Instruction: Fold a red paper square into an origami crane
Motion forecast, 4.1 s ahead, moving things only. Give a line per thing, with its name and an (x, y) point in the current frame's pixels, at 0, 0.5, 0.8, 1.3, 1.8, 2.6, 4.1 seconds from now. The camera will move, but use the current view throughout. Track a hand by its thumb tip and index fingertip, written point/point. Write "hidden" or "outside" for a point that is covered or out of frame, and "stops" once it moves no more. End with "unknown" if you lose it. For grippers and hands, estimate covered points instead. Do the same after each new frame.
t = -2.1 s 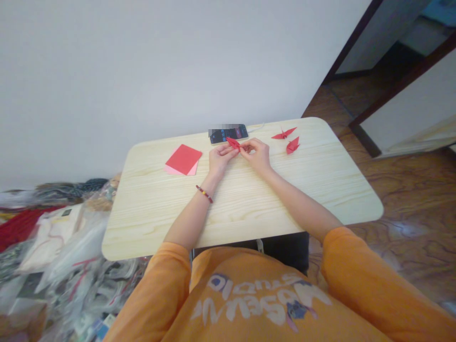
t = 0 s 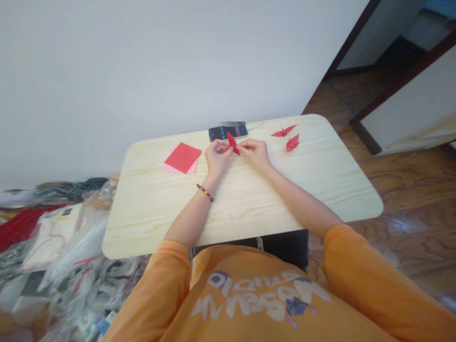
partly folded red origami paper: (233, 143) (234, 145) (235, 145) (238, 145) (239, 141) (239, 141) (243, 142)
left hand: (235, 147)/(227, 147) (237, 148)/(228, 149) (237, 149)/(230, 149) (239, 148)/(231, 147) (237, 147)/(236, 145) (237, 147)/(230, 142) (241, 149)/(233, 143)
right hand: (236, 147)/(235, 149) (234, 148)/(236, 149) (236, 147)/(238, 148) (237, 147)/(239, 145) (234, 147)/(236, 144) (236, 145)/(239, 144) (241, 142)/(243, 145)

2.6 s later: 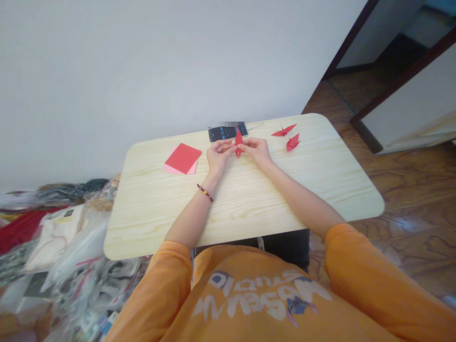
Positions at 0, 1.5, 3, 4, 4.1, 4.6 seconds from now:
left hand: (238, 147)/(230, 142) (241, 150)/(233, 144) (240, 149)/(234, 150) (237, 147)/(233, 147) (239, 148)/(235, 146) (240, 147)/(237, 148)

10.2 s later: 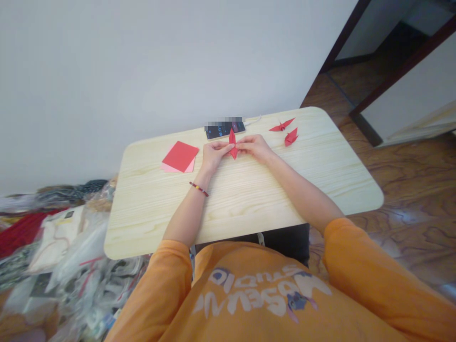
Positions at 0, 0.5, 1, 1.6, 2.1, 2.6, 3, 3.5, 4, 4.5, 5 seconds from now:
left hand: (236, 145)/(232, 145) (237, 146)/(232, 141) (238, 147)/(234, 142) (237, 144)/(233, 143) (239, 147)/(234, 145) (236, 146)/(234, 143) (234, 142)/(231, 140) (233, 145)/(225, 134) (233, 144)/(226, 133) stops

